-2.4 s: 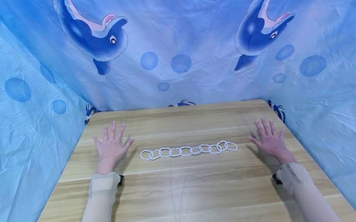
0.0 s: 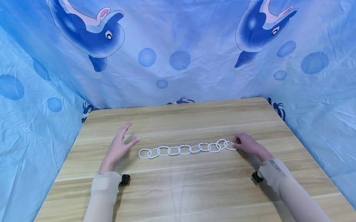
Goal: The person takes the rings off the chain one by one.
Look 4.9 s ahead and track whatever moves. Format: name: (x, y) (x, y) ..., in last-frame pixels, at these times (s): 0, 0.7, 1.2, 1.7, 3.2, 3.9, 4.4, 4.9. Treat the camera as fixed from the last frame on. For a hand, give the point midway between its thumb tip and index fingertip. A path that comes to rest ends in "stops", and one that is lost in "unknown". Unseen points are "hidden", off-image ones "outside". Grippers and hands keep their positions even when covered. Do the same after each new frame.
white plastic ring: (230, 146) (228, 149) (220, 145) (216, 142) (200, 142) (197, 139) (198, 134) (199, 130)
white plastic ring: (221, 144) (221, 144) (218, 145) (211, 152) (196, 151) (193, 147) (192, 145) (188, 139)
left hand: (131, 131) (141, 134) (155, 135) (174, 139) (199, 147) (199, 148) (195, 147) (190, 142)
right hand: (232, 146) (228, 147) (219, 142) (216, 139) (200, 140) (197, 137) (199, 131) (198, 126)

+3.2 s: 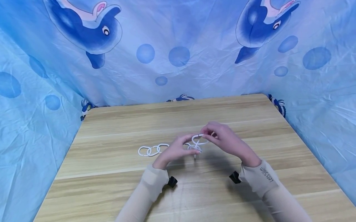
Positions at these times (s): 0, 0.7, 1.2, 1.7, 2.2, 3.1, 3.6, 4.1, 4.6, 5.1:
white plastic ring: (199, 139) (196, 137) (198, 131) (198, 127) (198, 124) (199, 116) (197, 115) (197, 116) (195, 120) (192, 124)
white plastic ring: (196, 149) (193, 145) (192, 142) (188, 136) (184, 130) (185, 121) stops
white plastic ring chain: (186, 147) (186, 148) (183, 153) (180, 153) (178, 151) (176, 150) stops
left hand: (199, 144) (199, 146) (194, 145) (190, 139) (185, 132) (183, 124) (180, 126) (177, 124) stops
right hand: (199, 137) (197, 135) (198, 129) (198, 123) (197, 122) (201, 111) (200, 110) (200, 112) (197, 114) (192, 117)

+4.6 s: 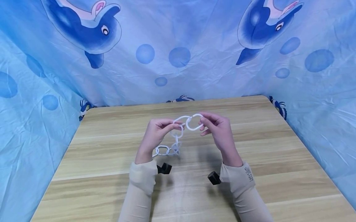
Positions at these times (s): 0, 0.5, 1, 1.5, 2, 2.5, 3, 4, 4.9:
white plastic ring: (195, 122) (192, 126) (191, 129) (194, 127) (194, 123) (194, 123) (193, 124) (192, 126) (193, 128)
white plastic ring: (182, 121) (184, 122) (184, 123) (175, 118) (177, 118) (177, 118) (176, 118) (172, 117) (172, 117)
left hand: (177, 125) (178, 125) (178, 126) (171, 121) (173, 123) (173, 123) (171, 123) (168, 123) (167, 122)
right hand: (197, 116) (192, 119) (190, 121) (193, 120) (196, 119) (195, 120) (194, 120) (192, 122) (192, 125)

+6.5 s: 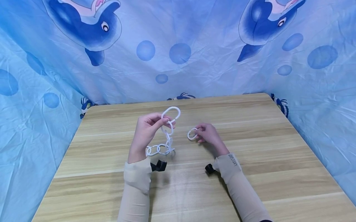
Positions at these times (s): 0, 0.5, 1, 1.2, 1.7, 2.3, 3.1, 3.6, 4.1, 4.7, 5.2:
white plastic ring: (171, 115) (171, 114) (171, 114) (171, 114) (171, 113) (171, 114) (172, 115) (173, 116) (176, 117) (180, 120) (182, 123)
left hand: (166, 120) (166, 119) (166, 119) (166, 118) (166, 118) (167, 119) (168, 120) (168, 121) (171, 123) (174, 125) (176, 126)
right hand: (191, 132) (192, 133) (192, 134) (192, 135) (191, 136) (191, 132) (188, 127) (184, 122) (182, 120) (183, 121) (183, 123)

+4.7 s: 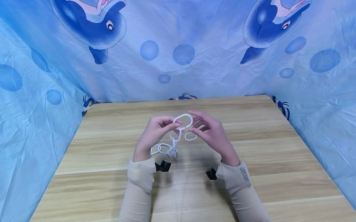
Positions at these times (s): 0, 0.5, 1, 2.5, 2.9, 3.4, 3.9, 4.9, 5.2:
white plastic ring: (183, 121) (185, 124) (186, 125) (193, 126) (193, 126) (197, 123) (199, 120) (202, 117) (203, 117)
white plastic ring chain: (172, 149) (172, 149) (172, 149) (178, 152) (178, 151) (181, 152) (180, 152) (176, 149) (176, 149)
left hand: (177, 126) (179, 126) (181, 127) (190, 138) (192, 137) (191, 138) (190, 137) (184, 125) (184, 125)
right hand: (186, 122) (186, 124) (186, 126) (190, 128) (191, 127) (195, 124) (198, 120) (201, 118) (202, 118)

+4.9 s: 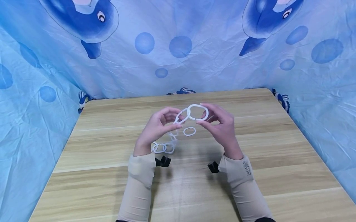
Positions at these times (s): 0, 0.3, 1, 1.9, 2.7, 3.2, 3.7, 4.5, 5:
left hand: (179, 121) (179, 121) (185, 125) (186, 125) (183, 124) (179, 122) stops

